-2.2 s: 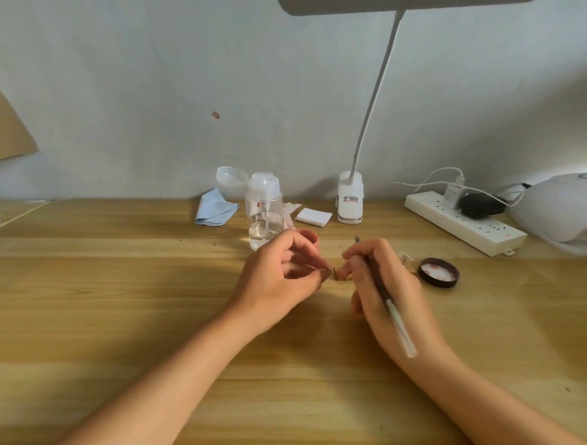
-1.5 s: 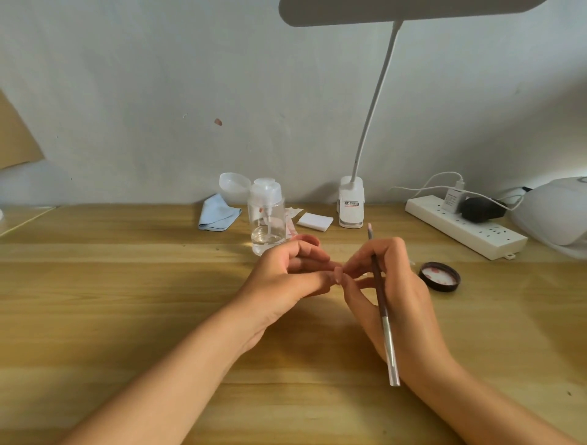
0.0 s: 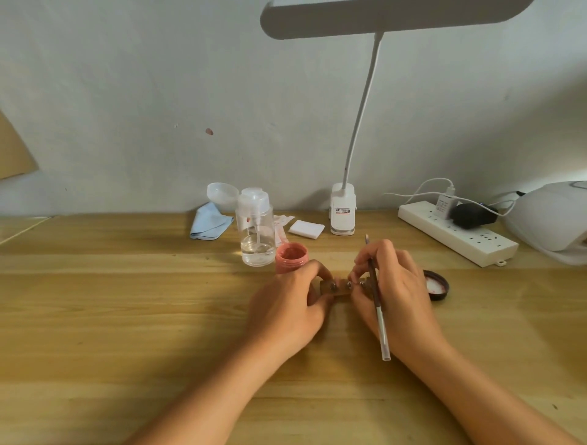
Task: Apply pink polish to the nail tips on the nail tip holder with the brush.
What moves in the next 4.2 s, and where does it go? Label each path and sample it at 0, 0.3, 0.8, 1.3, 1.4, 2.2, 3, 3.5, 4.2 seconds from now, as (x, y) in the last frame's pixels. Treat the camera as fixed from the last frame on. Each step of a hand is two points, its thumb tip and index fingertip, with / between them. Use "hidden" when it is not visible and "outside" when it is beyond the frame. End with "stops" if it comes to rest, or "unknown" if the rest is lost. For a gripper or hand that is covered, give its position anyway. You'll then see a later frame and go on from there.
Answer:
thin nail brush with clear end: (377, 298) (371, 300) (373, 297) (370, 299) (369, 300) (370, 300) (379, 317) (337, 255) (327, 228)
nail tip on small metal stand: hidden hidden (356, 282) (356, 283) (356, 284) (343, 280) (309, 282) (274, 281) (276, 273)
left hand: (337, 290)/(331, 278) (335, 291)/(331, 279) (323, 285)/(324, 276) (325, 283)/(326, 272) (325, 283)/(325, 271) (340, 287)/(337, 276) (311, 291)/(304, 290) (276, 294)/(269, 299) (277, 277)/(281, 282)
right hand: (354, 292)/(355, 265) (353, 295)/(354, 269) (363, 296)/(363, 267) (360, 299)/(360, 269) (362, 299)/(360, 269) (342, 290)/(357, 265) (350, 270)/(358, 265) (310, 246)/(313, 239) (306, 224)/(310, 231)

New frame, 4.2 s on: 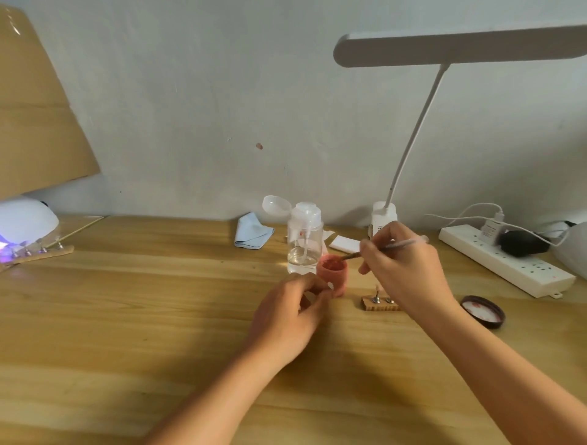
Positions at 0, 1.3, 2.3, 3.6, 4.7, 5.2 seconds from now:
thin nail brush with clear end: (384, 248) (414, 327) (376, 265) (421, 308) stops
nail tip on small metal stand: (329, 287) (336, 307) stops
left hand: (330, 292)/(334, 297) (337, 313)/(336, 311) (334, 320)/(338, 315) (335, 313)/(338, 309) stops
right hand: (363, 242)/(367, 249) (361, 305)/(375, 316) (349, 230)/(356, 239) (372, 289)/(378, 300) (367, 292)/(376, 309) (374, 290)/(383, 310)

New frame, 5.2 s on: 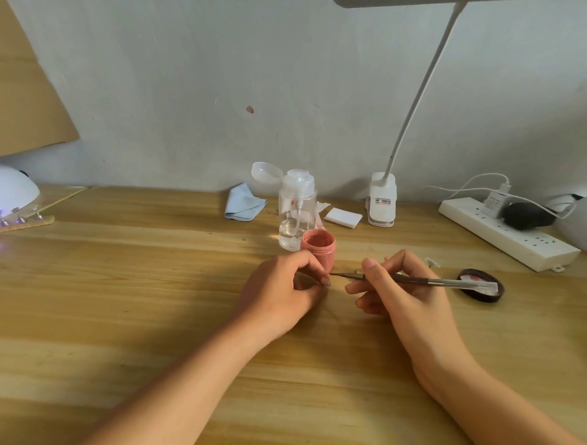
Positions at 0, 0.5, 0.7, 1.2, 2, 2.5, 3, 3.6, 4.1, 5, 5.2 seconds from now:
thin nail brush with clear end: (414, 281) (409, 282) (415, 281) (415, 281) (432, 281) (413, 286) (412, 286) (414, 288) (411, 254) (421, 260) (420, 293)
left hand: (327, 287)/(329, 279) (329, 286)/(326, 279) (328, 287)/(328, 280) (330, 285)/(332, 281) (329, 287)/(333, 286) (330, 284)/(337, 281) (332, 283)/(338, 275) (333, 282)/(341, 278) (329, 285)/(334, 285) (329, 286)/(329, 286) (330, 285)/(328, 285)
right hand: (368, 261)/(376, 282) (357, 265)/(366, 283) (366, 261)/(372, 280) (366, 261)/(373, 278) (380, 252)/(383, 262) (363, 267)/(368, 279) (361, 269)/(366, 279) (361, 272)/(368, 280) (369, 241)/(366, 243) (383, 249)/(376, 254) (374, 278)/(379, 287)

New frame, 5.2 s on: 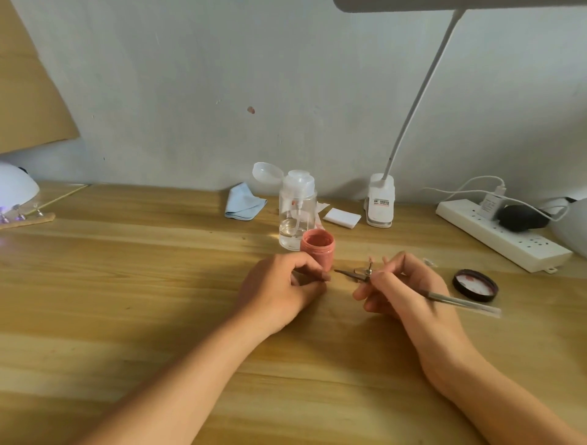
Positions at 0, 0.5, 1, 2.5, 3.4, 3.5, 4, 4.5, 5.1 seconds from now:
thin nail brush with clear end: (417, 292) (399, 302) (406, 300) (429, 275) (413, 276) (415, 275) (439, 275) (382, 215) (418, 281)
right hand: (372, 277)/(377, 286) (352, 291)/(357, 288) (357, 286)/(362, 283) (380, 266)/(386, 275) (369, 274)/(376, 280) (370, 273)/(376, 279) (383, 263)/(387, 263) (357, 217)/(359, 220) (381, 263)/(375, 266)

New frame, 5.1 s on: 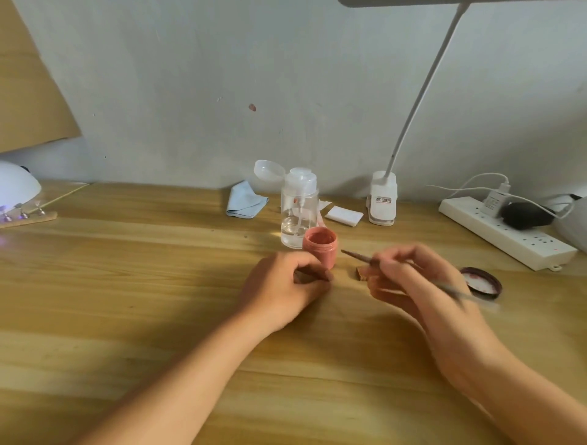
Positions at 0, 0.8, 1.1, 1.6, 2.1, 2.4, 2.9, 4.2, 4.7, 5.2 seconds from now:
thin nail brush with clear end: (421, 279) (416, 295) (425, 279) (355, 221) (433, 298) (412, 301) (414, 300) (395, 233) (365, 213) (411, 259)
right hand: (384, 261)/(378, 264) (376, 276)/(389, 290) (382, 261)/(383, 255) (333, 229)/(333, 235) (383, 279)/(380, 285) (366, 284)/(371, 291) (370, 283)/(376, 293) (368, 232)/(355, 230) (349, 213)/(347, 221) (379, 248)/(380, 255)

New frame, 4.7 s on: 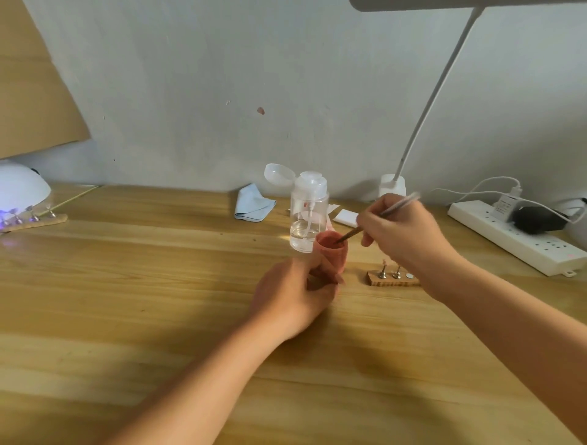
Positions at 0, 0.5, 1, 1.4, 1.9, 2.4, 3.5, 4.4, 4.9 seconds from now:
thin nail brush with clear end: (377, 217) (425, 265) (381, 233) (436, 290) (423, 311) (428, 310) (454, 305) (438, 309) (432, 310)
left hand: (339, 288)/(343, 287) (341, 286)/(341, 282) (339, 286)/(340, 283) (339, 287)/(343, 284) (337, 287)/(340, 280) (339, 287)/(341, 283) (338, 288)/(342, 284) (352, 288)/(341, 287) (347, 291)/(340, 287)
right hand: (361, 217)/(358, 226) (392, 253)/(392, 260) (356, 230)/(357, 230) (389, 273)/(388, 273) (374, 294)/(378, 298) (378, 294)/(384, 298) (403, 274)/(405, 281) (386, 291)/(396, 296) (380, 295)/(390, 300)

